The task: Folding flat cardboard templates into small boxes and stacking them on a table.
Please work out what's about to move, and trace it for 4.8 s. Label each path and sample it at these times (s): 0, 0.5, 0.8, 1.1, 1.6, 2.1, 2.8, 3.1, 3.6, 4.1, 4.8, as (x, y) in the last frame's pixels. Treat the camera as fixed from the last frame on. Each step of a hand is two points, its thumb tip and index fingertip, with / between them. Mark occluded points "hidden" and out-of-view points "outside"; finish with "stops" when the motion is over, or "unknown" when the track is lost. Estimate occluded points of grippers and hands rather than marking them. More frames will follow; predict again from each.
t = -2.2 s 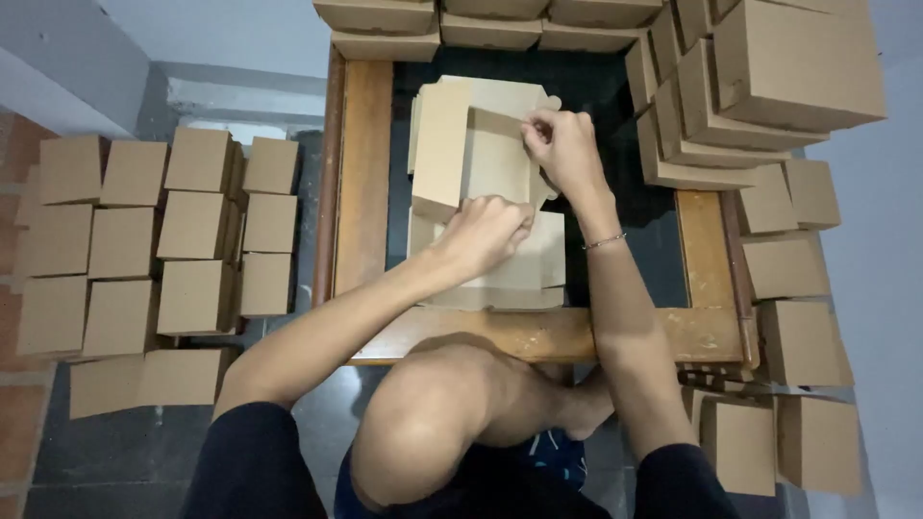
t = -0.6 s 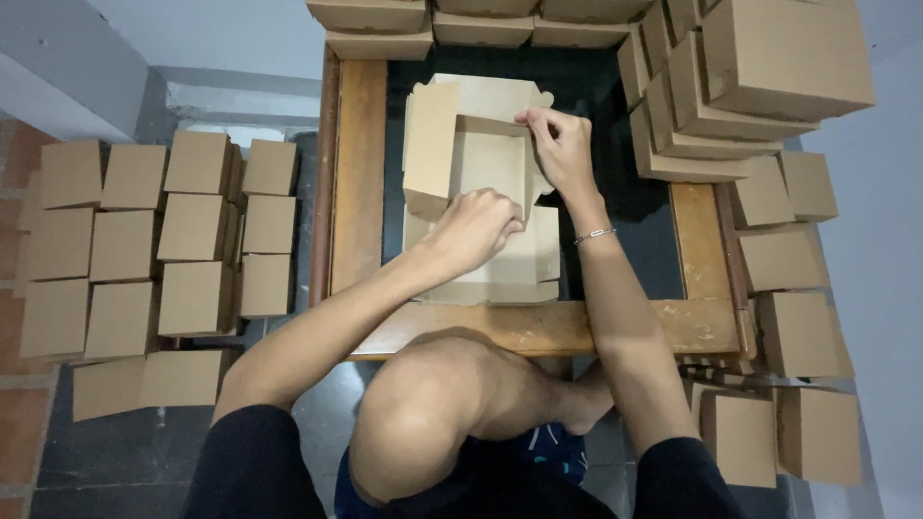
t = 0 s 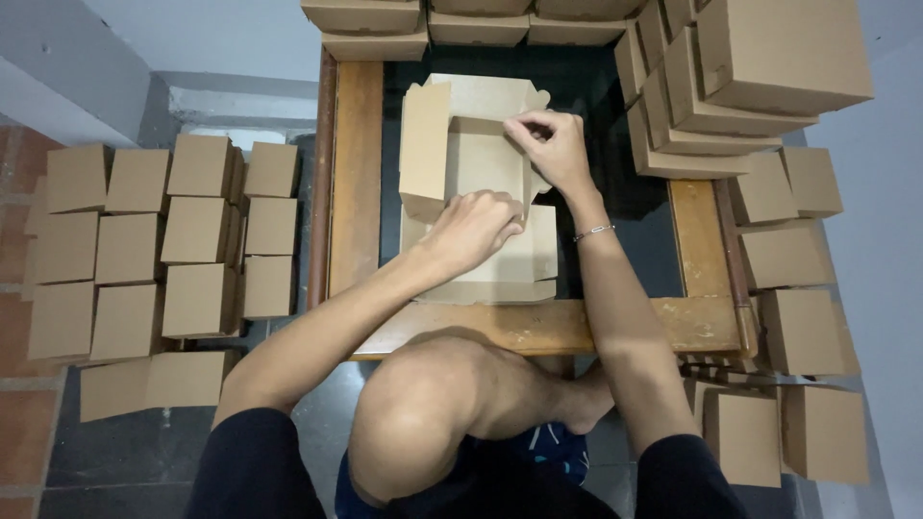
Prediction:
brown cardboard box: (467, 154) (467, 154) (471, 153) (484, 155) (489, 147) (465, 141) (469, 147) (469, 143) (463, 141) (472, 151) (477, 151)
left hand: (515, 227)/(506, 229) (517, 222)/(509, 231) (557, 253)/(569, 212) (491, 200)/(483, 137) (467, 196)/(463, 79) (468, 176)/(446, 69) (480, 178)/(478, 109) (478, 172)/(475, 110) (473, 163)/(462, 100) (478, 176)/(479, 130) (485, 175)/(481, 129)
right hand: (507, 125)/(504, 127) (511, 127)/(509, 122) (512, 125)/(513, 121) (533, 105)/(527, 106) (576, 93)/(556, 76) (506, 144)/(488, 99) (491, 180)/(487, 85) (511, 166)/(488, 80) (506, 165)/(485, 86) (492, 183)/(482, 98) (504, 177)/(496, 90)

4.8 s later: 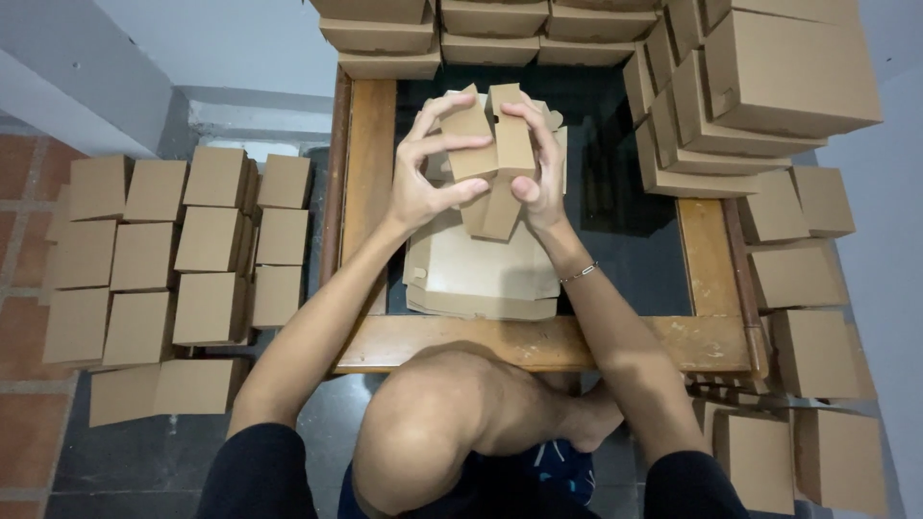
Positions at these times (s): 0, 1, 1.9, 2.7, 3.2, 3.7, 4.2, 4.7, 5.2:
brown cardboard box: (487, 163) (479, 174) (479, 166) (486, 123) (487, 142) (489, 142) (483, 146) (488, 146) (493, 144)
left hand: (495, 186)/(492, 142) (446, 131)/(443, 125) (439, 125)/(434, 115) (463, 158)/(405, 63) (471, 199)/(460, 131) (470, 190)/(437, 90) (472, 196)/(443, 95) (482, 198)/(432, 88) (479, 197)/(455, 106)
right hand: (513, 189)/(507, 104) (513, 194)/(487, 112) (527, 160)/(493, 109) (489, 163)/(555, 73) (507, 191)/(523, 127) (446, 186)/(435, 139) (461, 157)/(493, 102) (463, 167)/(477, 114) (497, 202)/(531, 101)

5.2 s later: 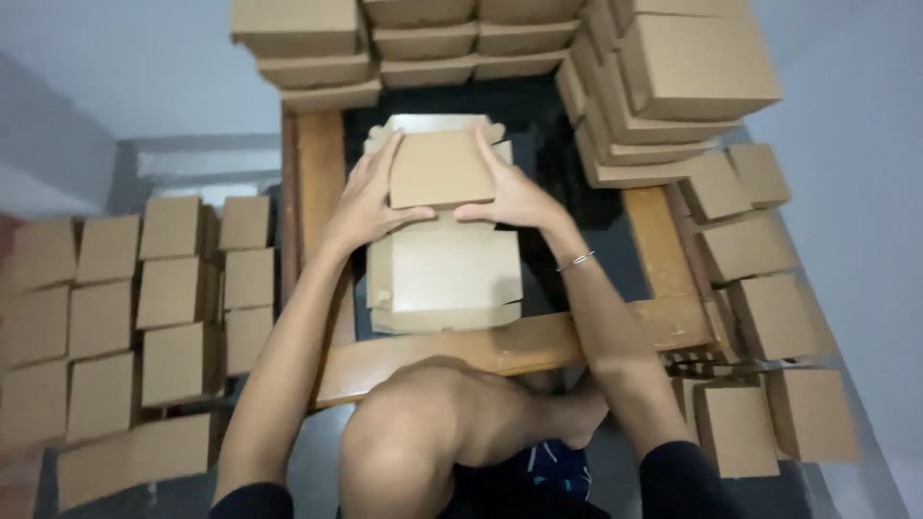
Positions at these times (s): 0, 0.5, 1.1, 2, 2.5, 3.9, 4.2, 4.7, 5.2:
brown cardboard box: (440, 169) (537, 187) (682, 208) (664, 207) stops
flat cardboard box template: (441, 229) (441, 229) (441, 229) (449, 213) (461, 218) stops
left hand: (434, 220)/(400, 136) (518, 234)/(502, 165) (654, 294)/(642, 228) (443, 154)/(423, 105) (428, 143)/(413, 112) (415, 143)/(412, 118) (414, 145)/(411, 122) stops
right hand: (452, 222)/(472, 124) (556, 235)/(567, 195) (689, 248)/(697, 222) (563, 282)/(567, 244) (470, 145)/(480, 109) (477, 143)/(482, 116) stops

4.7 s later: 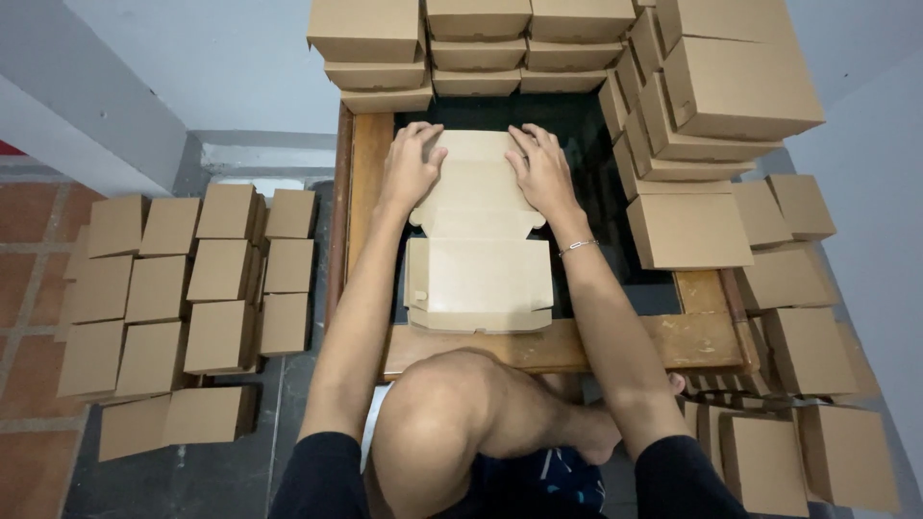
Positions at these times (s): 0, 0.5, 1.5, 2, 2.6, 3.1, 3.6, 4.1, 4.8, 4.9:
left hand: (443, 153)/(442, 133) (445, 155)/(441, 133) (440, 146)/(441, 134) (437, 143)/(430, 140) (429, 152)/(431, 144) (440, 164)/(431, 160) (446, 168)/(446, 163) (455, 167)/(456, 171) (459, 163)/(464, 138) (458, 160)/(464, 135)
right hand: (508, 154)/(509, 129) (507, 155)/(509, 131) (511, 154)/(516, 133) (510, 153)/(524, 149) (514, 146)/(525, 148) (501, 160)/(504, 158) (467, 194)/(480, 188) (489, 209)/(490, 166) (471, 183)/(478, 146) (471, 178)/(483, 139)

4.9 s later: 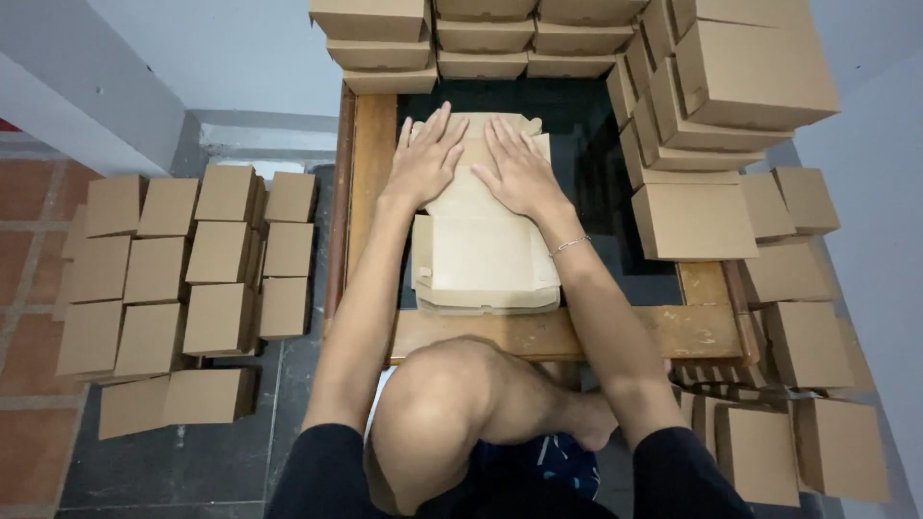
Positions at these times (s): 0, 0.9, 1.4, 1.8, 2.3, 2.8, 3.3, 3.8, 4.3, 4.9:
left hand: (460, 147)/(467, 122) (513, 179)/(491, 145) (491, 187)/(464, 130) (525, 195)/(509, 141) (534, 205)/(517, 134) (448, 147)/(434, 114) (442, 140)/(440, 118) (441, 152)/(437, 124) (445, 169)/(440, 139) (420, 163)/(428, 141)
right hand: (473, 165)/(486, 126) (514, 127)/(499, 112) (512, 128)/(499, 114) (517, 130)/(501, 112) (517, 123)/(500, 107) (479, 151)/(490, 124) (482, 144)/(489, 121) (486, 140)/(490, 133) (474, 158)/(483, 133) (482, 147)/(485, 130)

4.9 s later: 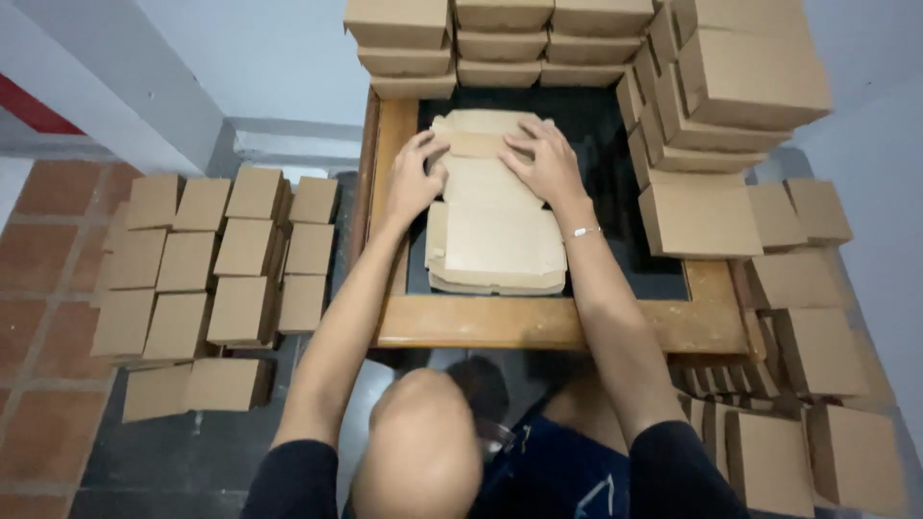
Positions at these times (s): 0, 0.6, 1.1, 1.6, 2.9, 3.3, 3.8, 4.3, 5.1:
flat cardboard box template: (493, 203) (492, 209) (494, 210) (500, 207) (496, 204) (491, 209) (494, 208) (500, 168) (497, 182)
left hand: (442, 168)/(450, 148) (457, 128)/(456, 120) (462, 127)/(462, 125) (462, 128)/(464, 128) (467, 145)/(464, 121) (471, 158)/(469, 143) (497, 134)/(476, 134) (478, 98)/(491, 85) (502, 132)/(523, 120)
right hand: (501, 155)/(505, 139) (499, 164)/(504, 142) (498, 162)/(501, 140) (501, 159)/(506, 137) (519, 154)/(513, 140) (528, 145)/(525, 143) (564, 121)/(556, 118) (571, 114)/(570, 98) (482, 208)/(479, 167)

